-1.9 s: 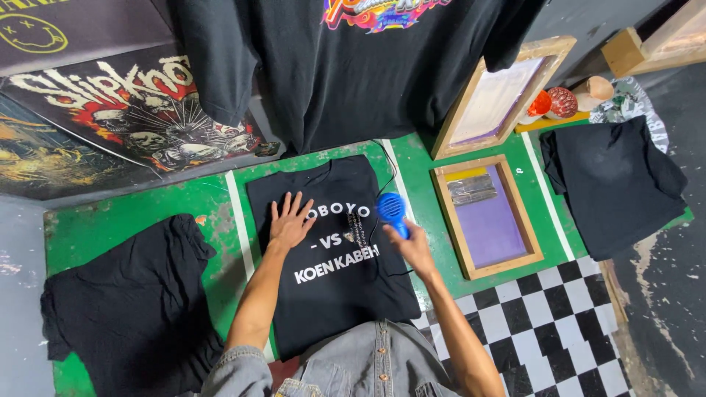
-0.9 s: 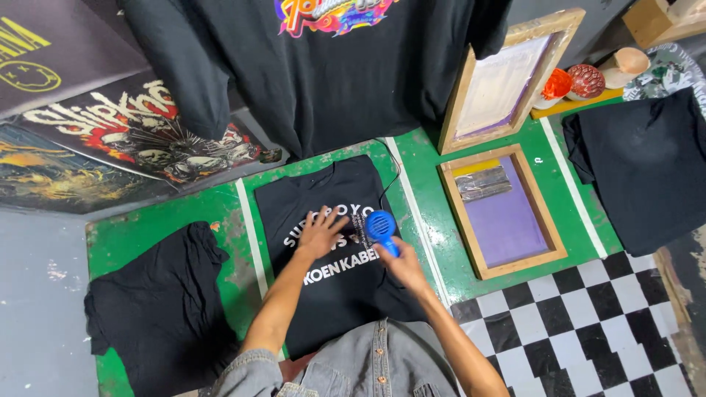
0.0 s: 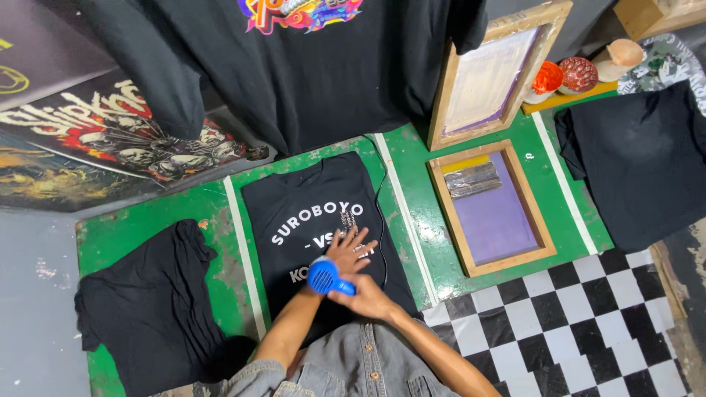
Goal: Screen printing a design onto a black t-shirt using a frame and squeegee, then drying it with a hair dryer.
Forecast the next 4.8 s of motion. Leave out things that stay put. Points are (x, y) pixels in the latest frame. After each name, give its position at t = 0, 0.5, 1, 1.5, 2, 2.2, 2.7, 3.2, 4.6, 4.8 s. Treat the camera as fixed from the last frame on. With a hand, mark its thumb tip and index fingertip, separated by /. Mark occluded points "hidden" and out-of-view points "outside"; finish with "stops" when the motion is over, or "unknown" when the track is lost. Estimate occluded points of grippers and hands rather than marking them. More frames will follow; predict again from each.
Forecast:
blue and white hair dryer: (325, 278) (406, 224) (314, 305) (411, 220) (332, 279) (301, 311) (402, 224) (307, 287) (301, 283) (368, 238)
left hand: (368, 262)/(375, 241) (357, 232)/(355, 212) (383, 290)/(390, 267) (324, 256)/(324, 237) (369, 292)/(365, 281) (366, 299)/(374, 276) (316, 277)/(315, 256) (343, 288)/(341, 267) (344, 293)/(337, 277) (320, 282)/(311, 259)
right hand: (332, 296)/(333, 293) (394, 240)/(397, 246) (321, 320)/(325, 315) (398, 236)/(401, 246) (329, 298)/(337, 296) (305, 324)/(314, 318) (392, 241)/(396, 250) (315, 306)/(322, 301) (304, 300)/(311, 298) (361, 254)/(367, 260)

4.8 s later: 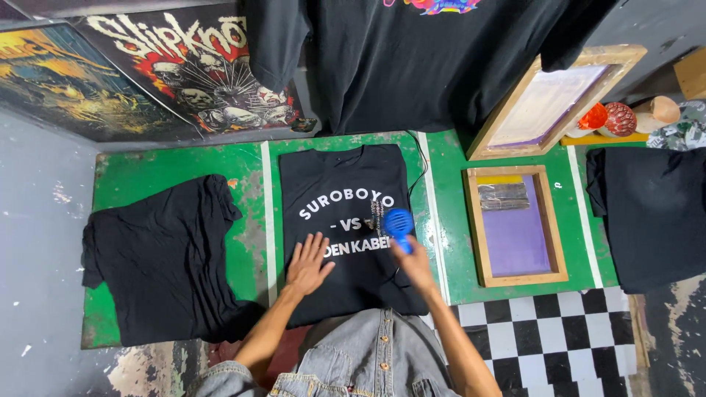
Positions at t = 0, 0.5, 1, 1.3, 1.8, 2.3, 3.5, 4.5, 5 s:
blue and white hair dryer: (398, 226) (456, 224) (342, 249) (439, 212) (401, 228) (384, 229) (401, 229) (359, 228) (457, 232)
left hand: (333, 263)/(327, 239) (341, 263)/(330, 239) (359, 267)/(355, 260) (320, 236)/(320, 216) (363, 268)/(363, 246) (344, 240)/(346, 224) (359, 245)/(357, 231) (377, 265)/(370, 254) (347, 224)/(350, 204)
right hand: (390, 240)/(393, 247) (440, 233)/(440, 244) (343, 269)/(346, 263) (426, 224)/(427, 234) (388, 241)/(392, 250) (377, 244)/(379, 248) (390, 245)/(394, 251) (354, 244)/(358, 248) (441, 241)/(440, 252)

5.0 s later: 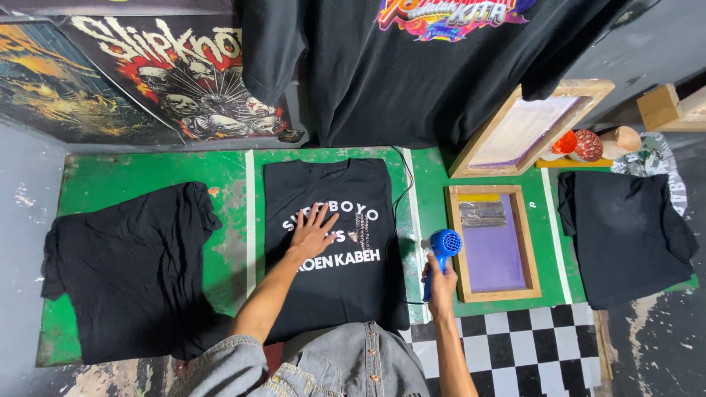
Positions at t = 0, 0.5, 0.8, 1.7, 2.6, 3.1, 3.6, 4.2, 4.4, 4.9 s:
blue and white hair dryer: (443, 246) (340, 262) (366, 253) (409, 228) (415, 164) (414, 159) (420, 156) (429, 153) stops
left hand: (335, 236)/(338, 215) (371, 285)/(377, 265) (376, 291)/(374, 287) (404, 263)/(407, 262) (410, 201)/(404, 182) (414, 196)/(409, 174) (414, 217)/(402, 196) (383, 279)/(382, 266) (340, 283)/(340, 273) (278, 262)/(268, 254)
right hand: (428, 254)/(427, 265) (335, 277)/(341, 277) (358, 267)/(362, 273) (417, 245)/(416, 240) (425, 173)/(429, 170) (423, 168)/(431, 165) (429, 186)/(441, 168) (413, 269)/(418, 252) (401, 261)/(407, 249) (381, 261)/(389, 260)

